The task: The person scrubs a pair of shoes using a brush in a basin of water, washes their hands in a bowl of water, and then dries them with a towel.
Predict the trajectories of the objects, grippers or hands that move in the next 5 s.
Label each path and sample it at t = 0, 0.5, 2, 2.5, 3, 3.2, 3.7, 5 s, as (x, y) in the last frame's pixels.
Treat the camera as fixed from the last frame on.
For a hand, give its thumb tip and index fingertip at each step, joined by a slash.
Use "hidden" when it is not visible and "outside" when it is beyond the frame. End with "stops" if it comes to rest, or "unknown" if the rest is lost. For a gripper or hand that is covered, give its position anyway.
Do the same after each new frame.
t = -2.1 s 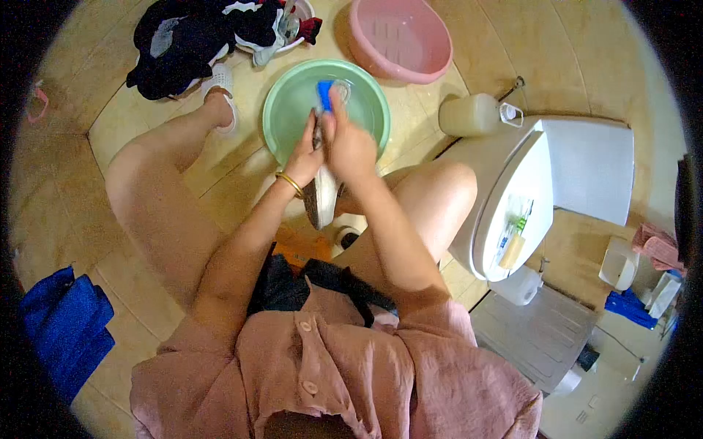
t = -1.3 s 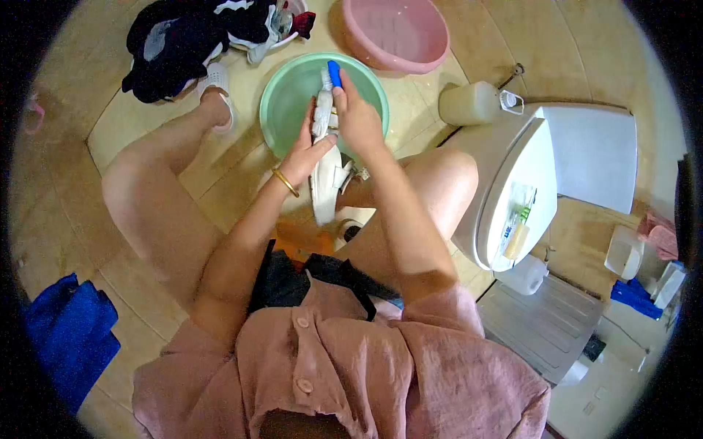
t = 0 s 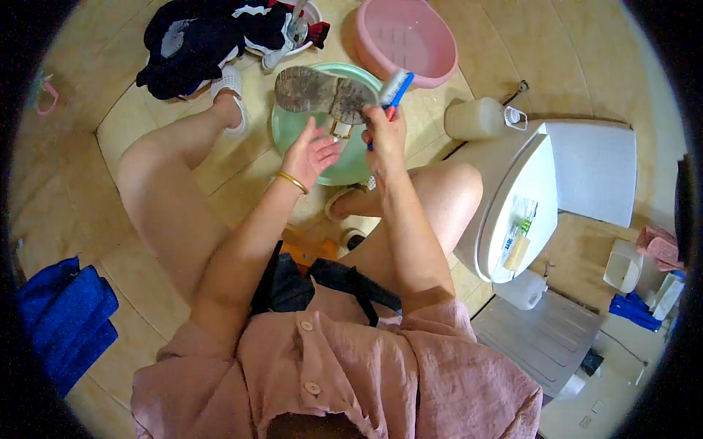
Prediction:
white shoe with gold buckle: (324, 94) (278, 100) (297, 129) (296, 121) (300, 132) (319, 125) (333, 125) (338, 132)
blue scrub brush with red handle: (393, 97) (366, 109) (291, 106) (311, 120) (300, 113) (325, 94) (326, 109) (358, 71)
left hand: (313, 121)/(318, 131) (304, 100)/(320, 96) (286, 116)/(308, 110) (291, 112)/(321, 108) (292, 110)/(317, 109) (309, 119)/(330, 124) (315, 127)/(331, 131) (317, 134)/(333, 144)
right hand: (371, 106)/(380, 105) (353, 114)/(357, 115) (300, 133)/(303, 104) (309, 153)/(310, 124) (304, 136)/(310, 106) (330, 113)/(332, 92) (331, 135)/(336, 107) (355, 92)/(362, 73)

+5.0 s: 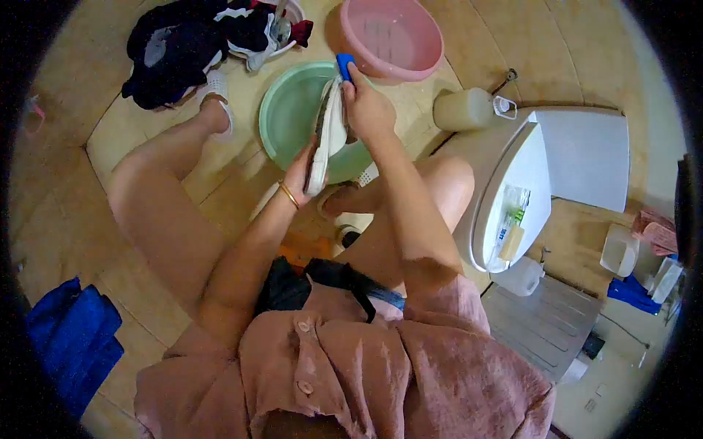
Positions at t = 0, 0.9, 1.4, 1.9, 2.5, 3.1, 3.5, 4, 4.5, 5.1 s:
white shoe with gold buckle: (327, 132) (318, 125) (317, 112) (379, 76) (420, 76) (410, 56) (375, 76) (328, 91) (312, 76) (318, 83)
blue scrub brush with red handle: (345, 70) (338, 59) (387, 46) (451, 35) (470, 51) (464, 38) (420, 22) (334, 35) (330, 53) (342, 55)
left hand: (306, 135)/(323, 144) (297, 139)/(314, 149) (288, 138)/(311, 168) (285, 136)/(298, 142) (299, 125)/(302, 120) (336, 85)/(340, 96) (353, 85)/(332, 57) (329, 80)/(317, 56) (318, 77)/(312, 64) (323, 86)/(318, 67)
right hand: (342, 92)/(349, 72) (345, 73)/(351, 56) (383, 61)/(379, 65) (412, 53)/(419, 50) (444, 63)/(456, 62) (435, 53)/(442, 49) (405, 62)/(400, 37) (340, 68)/(347, 39) (327, 86)/(331, 56) (331, 87)/(339, 60)

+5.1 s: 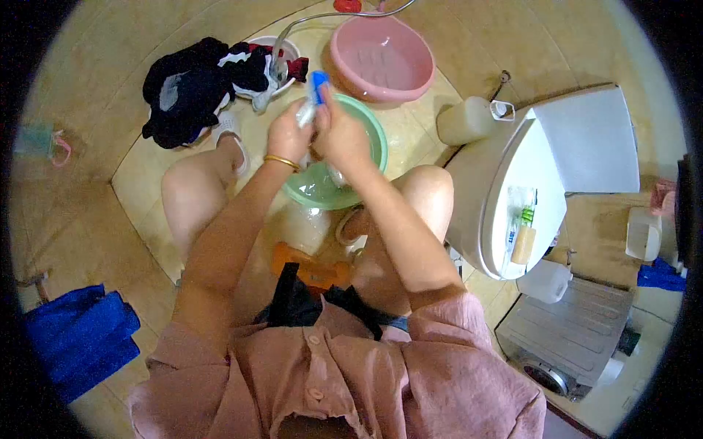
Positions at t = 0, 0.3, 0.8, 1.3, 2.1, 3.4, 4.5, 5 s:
white shoe with gold buckle: (306, 117) (306, 120) (305, 121) (303, 137) (315, 136) (324, 150) (302, 137) (321, 141)
blue scrub brush with red handle: (320, 90) (321, 91) (314, 93) (305, 108) (325, 97) (346, 85) (305, 99) (342, 77)
left hand: (311, 119)/(305, 103) (308, 119)/(304, 109) (308, 117)/(305, 105) (314, 116)/(306, 103) (318, 123)/(312, 108) (302, 88)/(307, 83) (308, 110)/(305, 99) (323, 121)/(314, 112)
right hand: (314, 119)/(319, 94) (315, 118)/(319, 93) (315, 116)/(319, 92) (311, 133)/(314, 107) (325, 128)/(328, 101) (330, 112)/(330, 108) (318, 123)/(319, 100) (339, 106)/(344, 87)

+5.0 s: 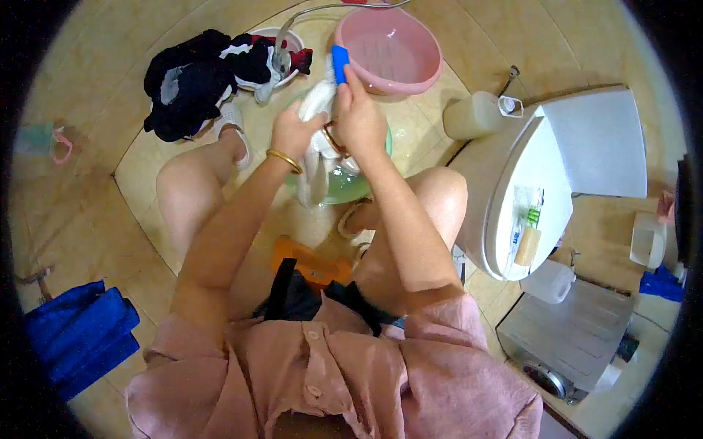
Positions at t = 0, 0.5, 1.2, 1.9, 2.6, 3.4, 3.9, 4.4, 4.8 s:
white shoe with gold buckle: (319, 134) (303, 133) (312, 106) (323, 113) (301, 105) (304, 109) (291, 103) (332, 83) (292, 112)
blue scrub brush with red handle: (341, 68) (306, 95) (304, 91) (352, 77) (356, 72) (346, 86) (322, 114) (358, 90) (318, 119)
left hand: (320, 113)/(312, 104) (313, 106)/(310, 96) (314, 108)/(308, 97) (319, 106)/(312, 87) (270, 67)/(290, 62) (262, 61)/(290, 56) (245, 63)/(272, 48) (313, 110)/(319, 94) (296, 90)/(303, 83)
right hand: (336, 97)/(342, 78) (320, 117)/(321, 95) (318, 115)/(320, 91) (358, 91)/(356, 86) (353, 95)/(342, 96) (329, 112)/(333, 111) (321, 134)/(314, 139) (333, 105)/(338, 118) (293, 145)/(309, 149)

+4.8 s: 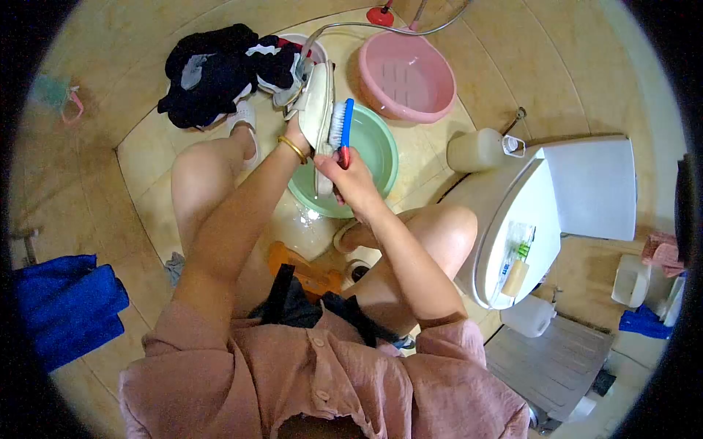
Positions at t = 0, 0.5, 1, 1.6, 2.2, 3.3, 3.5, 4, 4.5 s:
white shoe with gold buckle: (317, 123) (323, 130) (315, 123) (331, 134) (329, 128) (326, 115) (327, 101) (329, 104) (339, 97)
blue scrub brush with red handle: (344, 134) (338, 115) (333, 112) (363, 87) (346, 104) (332, 113) (381, 105) (387, 127) (369, 127)
left hand: (324, 102)/(330, 96) (325, 106)/(325, 94) (309, 102)/(316, 100) (331, 109)/(332, 102) (333, 104)/(340, 97) (320, 91)/(332, 89) (321, 80)/(332, 73) (300, 70)/(341, 65) (323, 82)/(345, 83)
right hand: (318, 155)/(329, 161) (347, 138)/(348, 118) (336, 143)/(339, 121) (352, 121)/(358, 101) (350, 127)/(356, 104) (341, 145)/(349, 118) (378, 126)/(382, 114) (365, 151)/(363, 137) (329, 148)/(343, 140)

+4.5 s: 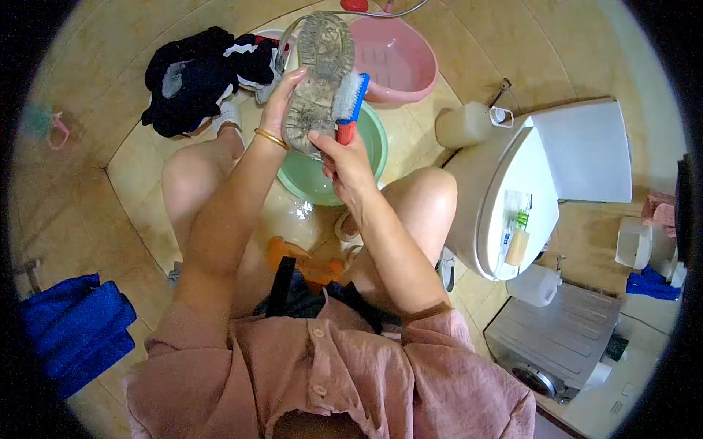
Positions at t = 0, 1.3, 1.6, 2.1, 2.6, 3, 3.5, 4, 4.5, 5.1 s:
white shoe with gold buckle: (317, 81) (351, 69) (352, 70) (347, 71) (339, 76) (323, 86) (342, 91) (326, 116) (327, 117) (321, 117)
blue scrub brush with red handle: (350, 108) (394, 100) (396, 99) (390, 99) (383, 98) (348, 87) (337, 85) (326, 85) stops
left hand: (300, 70)/(323, 68) (332, 103)/(336, 103) (333, 100)/(336, 103) (332, 101)/(325, 113) (315, 81)/(335, 85) (318, 91)/(329, 94) (330, 105)/(341, 104) (327, 103)/(337, 104) (323, 105)/(336, 111) (321, 106)/(335, 111)
right hand: (312, 132)/(326, 123) (347, 119)/(367, 101) (348, 117)/(366, 101) (346, 120)/(362, 106) (346, 116)/(356, 110) (341, 112)/(350, 107) (339, 116)/(346, 115) (337, 122)/(345, 121) (332, 123)/(340, 119) (329, 125)/(336, 123)

